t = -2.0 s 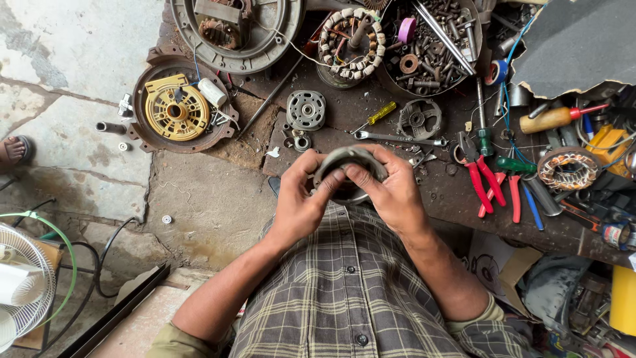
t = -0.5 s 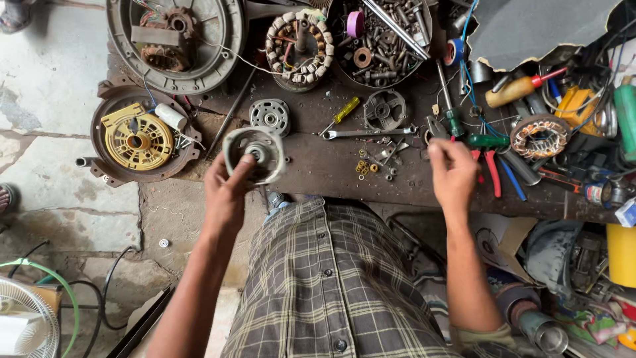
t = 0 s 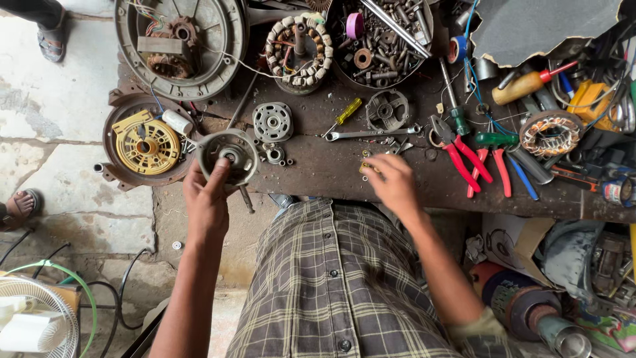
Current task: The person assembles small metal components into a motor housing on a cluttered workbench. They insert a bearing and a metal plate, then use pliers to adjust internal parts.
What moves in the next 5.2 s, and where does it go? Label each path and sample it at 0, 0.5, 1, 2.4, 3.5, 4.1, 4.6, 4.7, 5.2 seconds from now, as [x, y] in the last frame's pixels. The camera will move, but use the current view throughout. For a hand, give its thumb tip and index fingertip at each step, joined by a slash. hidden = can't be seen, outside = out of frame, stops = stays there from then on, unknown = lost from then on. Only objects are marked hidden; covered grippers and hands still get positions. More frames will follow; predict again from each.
round grey metal motor housing: [228, 157] [237, 176] [255, 172] [274, 172] [217, 212] [252, 207] [265, 196] stops
left hand: [223, 163]/[223, 149] [232, 179]/[228, 164] [252, 175]/[248, 176] [265, 179]/[280, 173] [220, 216]/[229, 193] [240, 213]/[261, 185] [253, 201]/[272, 183] [253, 199]/[273, 179] [263, 201]/[279, 182]
right hand: [365, 170]/[367, 160] [250, 161]/[247, 153] [268, 199]/[267, 186] [393, 186]/[390, 176] [281, 169]/[280, 163] [276, 207]/[270, 194] [283, 197]/[279, 185] [285, 198]/[282, 185] [292, 201]/[290, 190]

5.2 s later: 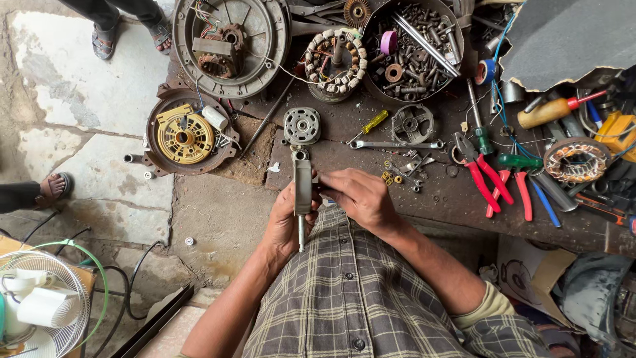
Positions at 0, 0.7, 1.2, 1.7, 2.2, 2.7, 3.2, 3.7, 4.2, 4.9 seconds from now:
round grey metal motor housing: [302, 185] [301, 185] [315, 185] [369, 191] [417, 212] [457, 265] [477, 242] [511, 228] [519, 225] [546, 231]
left hand: [297, 189]/[312, 173] [291, 185]/[310, 175] [304, 182]/[320, 180] [368, 189]/[375, 179] [417, 211]/[413, 189] [461, 265]/[456, 249] [475, 241]/[476, 233] [512, 229]/[504, 214] [513, 222]/[521, 217] [549, 233]/[535, 209]
right hand: [325, 191]/[325, 179] [325, 189]/[321, 184] [335, 195]/[338, 183] [390, 188]/[388, 205] [441, 216]/[433, 203] [470, 259]/[470, 264] [506, 254]/[516, 245] [555, 237]/[559, 226] [561, 237]/[579, 230] [575, 240]/[574, 226]

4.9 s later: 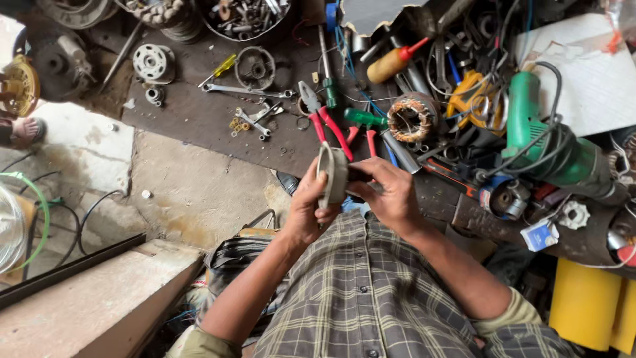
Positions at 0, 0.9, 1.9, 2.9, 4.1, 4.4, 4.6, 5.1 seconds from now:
round grey metal motor housing: [332, 176] [345, 183] [337, 181] [324, 186] [321, 185] [312, 182] [321, 188] [312, 183]
left hand: [318, 174]/[334, 152] [332, 178]/[346, 163] [325, 174]/[342, 160] [311, 181]/[325, 170] [310, 182]/[317, 167] [299, 180]/[309, 163] [310, 185]/[316, 165] [299, 180]/[311, 167]
right hand: [347, 186]/[349, 169] [362, 189]/[370, 177] [360, 188]/[364, 183] [341, 196]/[341, 178] [343, 179]/[336, 182] [329, 182]/[329, 172] [334, 172]/[336, 195] [325, 169]/[331, 189]

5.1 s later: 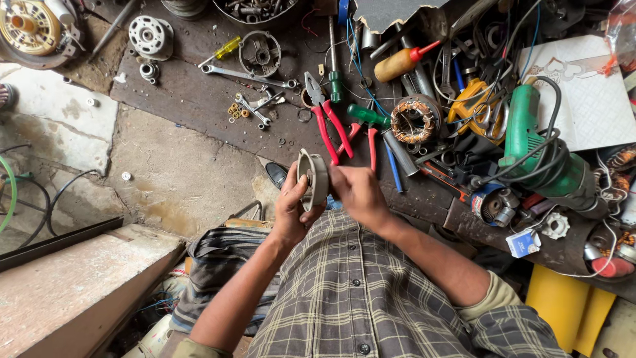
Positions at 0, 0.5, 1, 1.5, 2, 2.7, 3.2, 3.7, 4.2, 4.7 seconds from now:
round grey metal motor housing: [312, 180] [314, 183] [332, 198] [324, 193] [322, 186] [346, 191] [319, 177] [323, 182] [337, 185] [326, 174]
left hand: [301, 175]/[313, 164] [304, 179]/[312, 165] [327, 198]/[328, 179] [320, 192]/[321, 168] [321, 190]/[319, 164] [345, 198]/[342, 164] [320, 181]/[316, 152] [319, 183]/[320, 157] [332, 190]/[330, 158] [322, 179]/[317, 148]
right hand: [327, 167]/[330, 187] [327, 168]/[330, 186] [333, 192]/[324, 161] [332, 187]/[325, 155] [342, 204]/[334, 172] [344, 198]/[340, 159] [344, 203]/[338, 164] [336, 187]/[334, 165] [341, 180]/[333, 189] [338, 178]/[326, 164]

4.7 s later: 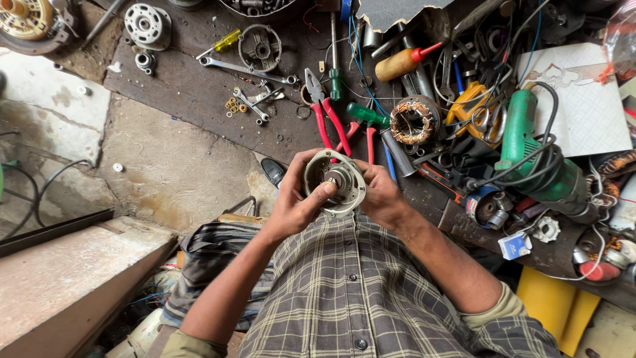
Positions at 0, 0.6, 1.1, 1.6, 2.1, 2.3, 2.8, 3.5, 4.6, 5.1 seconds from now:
round grey metal motor housing: [335, 181] [318, 165] [266, 153] [220, 131] [208, 127] [199, 121] [188, 110] [200, 123] [209, 111] [206, 105]
red-handled combination pliers: [322, 104] [322, 104] [322, 104] [322, 104] [322, 104] [322, 104] [322, 104] [322, 104] [322, 104] [349, 109]
left hand: [333, 187]/[327, 154] [318, 183]/[304, 149] [266, 163]/[256, 137] [213, 137]/[223, 123] [196, 129]/[206, 116] [191, 122]/[207, 114] [176, 110]/[186, 110] [194, 125]/[194, 125] [204, 119]/[218, 111] [197, 112]/[213, 112]
right hand: [346, 185]/[333, 171] [325, 165]/[317, 159] [275, 159]/[271, 146] [230, 137]/[232, 131] [221, 119]/[221, 138] [197, 126]/[201, 114] [198, 114]/[202, 116] [211, 120]/[203, 109] [239, 121]/[248, 107] [347, 126]/[356, 116]

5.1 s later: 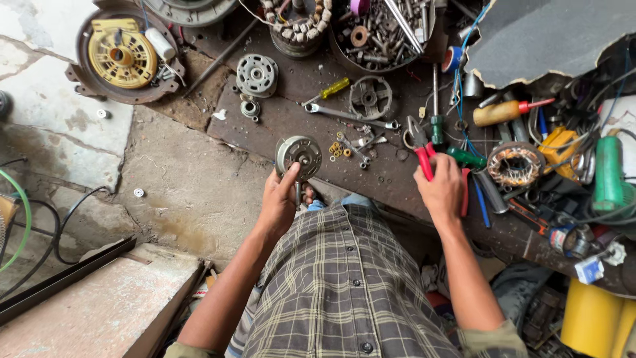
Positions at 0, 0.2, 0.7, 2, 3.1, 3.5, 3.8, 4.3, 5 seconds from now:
round grey metal motor housing: [299, 157] [293, 154] [296, 151] [297, 166] [290, 159] [294, 161] [303, 163] [323, 155] [248, 138]
red-handled combination pliers: [423, 152] [438, 156] [362, 170] [344, 199] [342, 172] [342, 173] [350, 182] [366, 182] [461, 117]
left hand: [295, 166]/[302, 162] [271, 159]/[296, 157] [291, 159]/[301, 153] [307, 180]/[294, 156] [307, 171]/[299, 165] [309, 173]/[303, 166] [315, 175]/[307, 158] [333, 170]/[321, 146] [235, 141]/[253, 143]
right hand: [419, 167]/[432, 159] [433, 168]/[436, 167] [377, 199]/[382, 186] [359, 216]/[355, 220] [360, 196]/[364, 184] [361, 191]/[366, 162] [369, 200]/[367, 166] [381, 208]/[373, 172] [453, 137]/[474, 108]

